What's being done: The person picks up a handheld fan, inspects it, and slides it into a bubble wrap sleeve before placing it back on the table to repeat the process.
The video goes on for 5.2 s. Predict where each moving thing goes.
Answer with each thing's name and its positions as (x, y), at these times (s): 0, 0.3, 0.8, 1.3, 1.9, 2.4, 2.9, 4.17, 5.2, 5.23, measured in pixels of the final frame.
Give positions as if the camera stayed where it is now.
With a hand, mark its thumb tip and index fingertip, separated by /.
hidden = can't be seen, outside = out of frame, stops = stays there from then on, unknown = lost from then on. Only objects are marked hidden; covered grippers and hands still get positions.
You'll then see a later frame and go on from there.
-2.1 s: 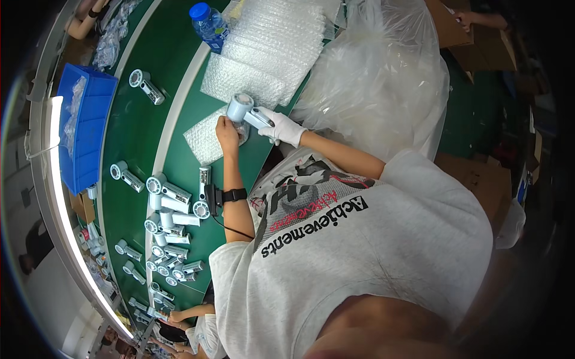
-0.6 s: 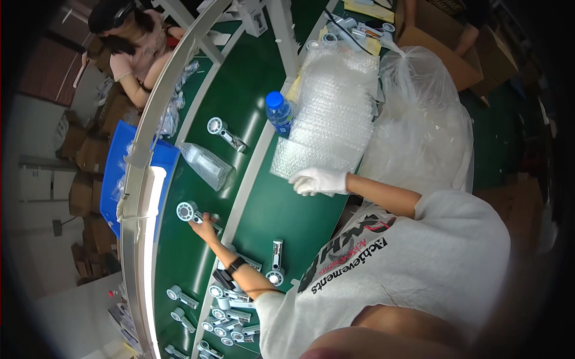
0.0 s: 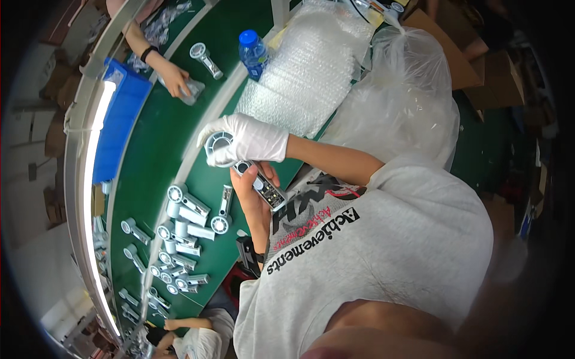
light blue handheld fan: (244, 169) (243, 178) (242, 168) (226, 172) (238, 193) (218, 175) (244, 147) (272, 116) (187, 67) (187, 67)
light blue handheld fan: (135, 231) (135, 231) (135, 231) (135, 231) (135, 231) (135, 231) (135, 231) (135, 231) (213, 151) (217, 153)
bubble wrap sleeve: (272, 111) (272, 111) (272, 111) (272, 111) (272, 111) (272, 111) (272, 111) (264, 107) (187, 67) (187, 67)
left hand: (253, 166)/(249, 151) (256, 176)/(253, 160) (265, 169)/(220, 152) (258, 169)/(193, 177) (206, 181)/(218, 161) (185, 189)/(191, 159) (241, 144)/(255, 129) (271, 142)/(270, 142) (236, 163)/(201, 151) (240, 164)/(205, 153)
right hand: (214, 158)/(203, 155) (215, 163)/(201, 155) (233, 147)/(210, 128) (218, 170)/(205, 144) (233, 193)/(218, 187) (248, 202)/(225, 164) (243, 148)/(236, 149) (278, 120)/(271, 118) (197, 136)/(193, 123) (196, 140)/(192, 126)

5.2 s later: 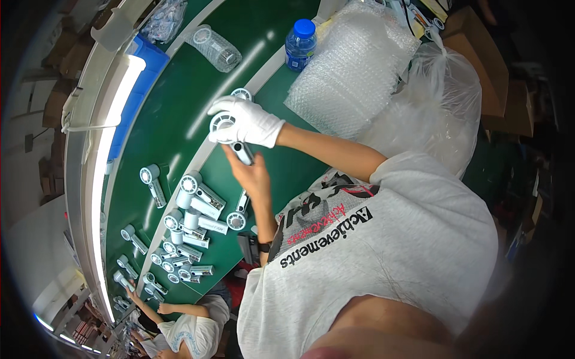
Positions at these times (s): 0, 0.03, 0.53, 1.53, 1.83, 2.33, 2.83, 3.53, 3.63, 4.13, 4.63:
light blue handheld fan: (234, 140) (237, 144) (242, 163) (256, 184) (264, 186) (235, 176) (258, 165) (320, 98) (329, 105) (299, 124) (239, 67)
bubble wrap sleeve: (321, 112) (321, 112) (321, 112) (321, 112) (321, 112) (321, 112) (321, 112) (286, 107) (276, 116) (272, 125) (236, 61)
left hand: (256, 154)/(221, 139) (260, 156)/(225, 142) (268, 169)/(230, 153) (237, 195)/(233, 156) (226, 167)/(242, 142) (197, 167)/(213, 138) (228, 141)/(252, 111) (302, 126)/(298, 120) (294, 123)/(292, 120) (292, 122)/(291, 120) (283, 148)/(282, 144)
right hand: (222, 125)/(218, 110) (221, 128)/(217, 114) (230, 142)/(223, 134) (256, 189)/(229, 162) (249, 179)/(230, 165) (263, 203)/(239, 184) (258, 173)/(247, 171) (304, 105)/(288, 99) (319, 123)/(305, 108) (309, 134)/(307, 121) (246, 68)/(242, 69)

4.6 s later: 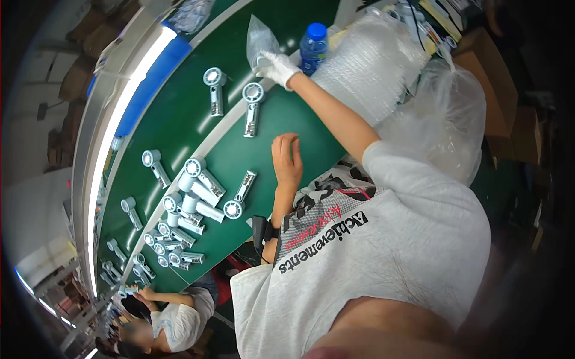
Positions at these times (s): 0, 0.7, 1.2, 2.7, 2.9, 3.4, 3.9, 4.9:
light blue handheld fan: (263, 49) (231, 37) (231, 37) hidden hidden hidden hidden hidden
light blue handheld fan: (215, 90) (233, 161) (263, 173) (259, 168) (258, 167) (274, 120) (333, 75) (330, 82)
bubble wrap sleeve: (261, 43) (232, 38) (232, 38) hidden hidden hidden hidden hidden
bubble wrap sleeve: (341, 103) (341, 103) (341, 103) (341, 103) (341, 103) (341, 103) (341, 103) (321, 74)
left hand: (296, 140)/(295, 135) (222, 170)/(234, 158) (240, 167)/(268, 160) (215, 145)/(235, 125) (210, 146)/(231, 121) (220, 113)/(239, 84) (325, 111)/(322, 105) (309, 117)/(308, 115)
right hand: (270, 55)/(265, 55) (237, 146)/(232, 128) (235, 154)/(225, 145) (255, 168)/(237, 162) (278, 193)/(254, 181) (284, 158)/(275, 136) (322, 76)/(301, 80) (328, 102)/(319, 99)

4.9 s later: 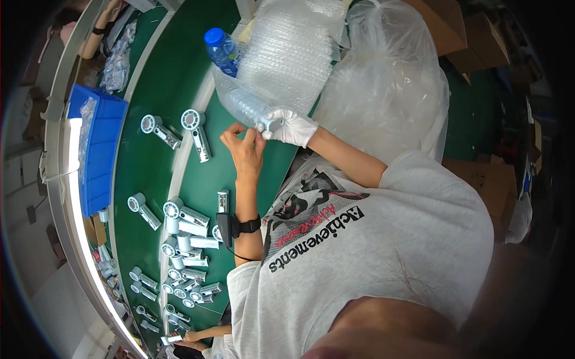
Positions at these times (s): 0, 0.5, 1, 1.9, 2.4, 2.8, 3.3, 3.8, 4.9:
light blue handheld fan: (249, 108) (167, 83) (181, 77) (181, 77) hidden hidden hidden hidden hidden
light blue handheld fan: (160, 131) (160, 131) (195, 213) (206, 246) (221, 241) (239, 239) (202, 223) (237, 162) (257, 136)
bubble wrap sleeve: (241, 100) (174, 77) (182, 77) (182, 77) hidden hidden hidden hidden hidden
bubble wrap sleeve: hidden (263, 113) (263, 113) (263, 113) (263, 113) (263, 113) (263, 113) (263, 113) (231, 149)
left hand: (257, 135)/(255, 134) (248, 181)/(244, 176) (190, 206)/(190, 189) (242, 203)/(197, 202) (237, 200)/(199, 212) (207, 210)/(216, 181) (179, 209)/(176, 184) (261, 106)/(262, 97) (262, 133)/(259, 131)
right hand: (267, 114)/(258, 114) (176, 106)/(173, 88) (202, 195)/(190, 179) (193, 197)/(175, 192) (211, 208)/(187, 195) (230, 222)/(216, 222) (244, 214)/(220, 197) (231, 142)/(224, 151) (279, 151)/(272, 142)

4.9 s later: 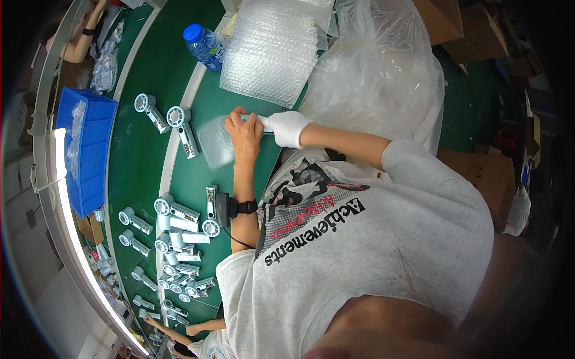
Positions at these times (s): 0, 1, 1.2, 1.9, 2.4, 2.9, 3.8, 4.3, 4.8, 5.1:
light blue handheld fan: (247, 126) (125, 149) (125, 149) (125, 149) (125, 149) (125, 149) hidden hidden hidden hidden
light blue handheld fan: (151, 111) (180, 72) (161, 96) (204, 189) (218, 191) (195, 175) (210, 161) (252, 115) (240, 103) (285, 67)
light blue handheld fan: (134, 242) (134, 242) (134, 242) (134, 242) (134, 242) (134, 242) (134, 242) (134, 242) (134, 242) (129, 166)
bubble wrap sleeve: (221, 140) (124, 148) (124, 148) (124, 148) (124, 148) (124, 148) hidden hidden hidden hidden
left hand: (253, 123)/(250, 121) (227, 194)/(222, 189) (205, 191)/(205, 180) (175, 204)/(202, 169) (194, 195)/(202, 170) (217, 169)/(168, 182) (179, 173)/(189, 146) (190, 120)/(203, 108) (189, 106)/(184, 107) (137, 152)/(119, 174)
right hand: (271, 141)/(264, 132) (178, 86)/(185, 71) (171, 113)/(171, 100) (171, 192)/(150, 186) (174, 188)/(155, 181) (178, 183)/(160, 162) (245, 191)/(221, 167) (295, 155)/(246, 143) (316, 151)/(265, 123) (337, 136)/(287, 97)

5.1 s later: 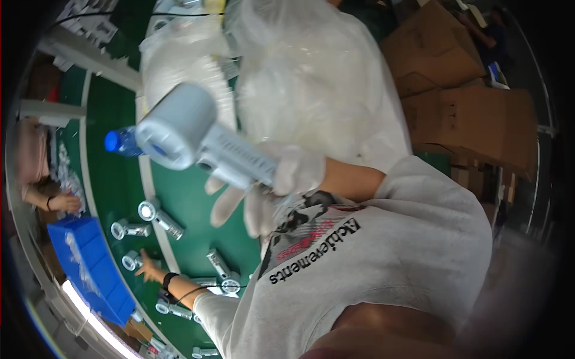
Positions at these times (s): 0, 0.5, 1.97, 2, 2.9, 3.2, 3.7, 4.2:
light blue handheld fan: (208, 144) (261, 130) hidden hidden (204, 10) hidden hidden hidden
light blue handheld fan: (139, 263) (153, 252) (218, 165) (209, 164) (196, 162) (183, 169) (188, 245) (259, 308)
left hand: (139, 246)/(134, 271) (152, 245)/(149, 248) (194, 173)/(199, 167) (195, 172)/(200, 167) (208, 173)/(210, 172) (190, 185)/(199, 169) (175, 257)/(174, 209) (169, 249)/(170, 193)
right hand: (288, 185)/(226, 172) (283, 163)/(258, 150) (244, 127)/(239, 128) (235, 87)/(231, 86) (232, 9)/(231, 9) (208, 28)/(205, 25) (229, 208)/(227, 209) (227, 210)/(215, 180)

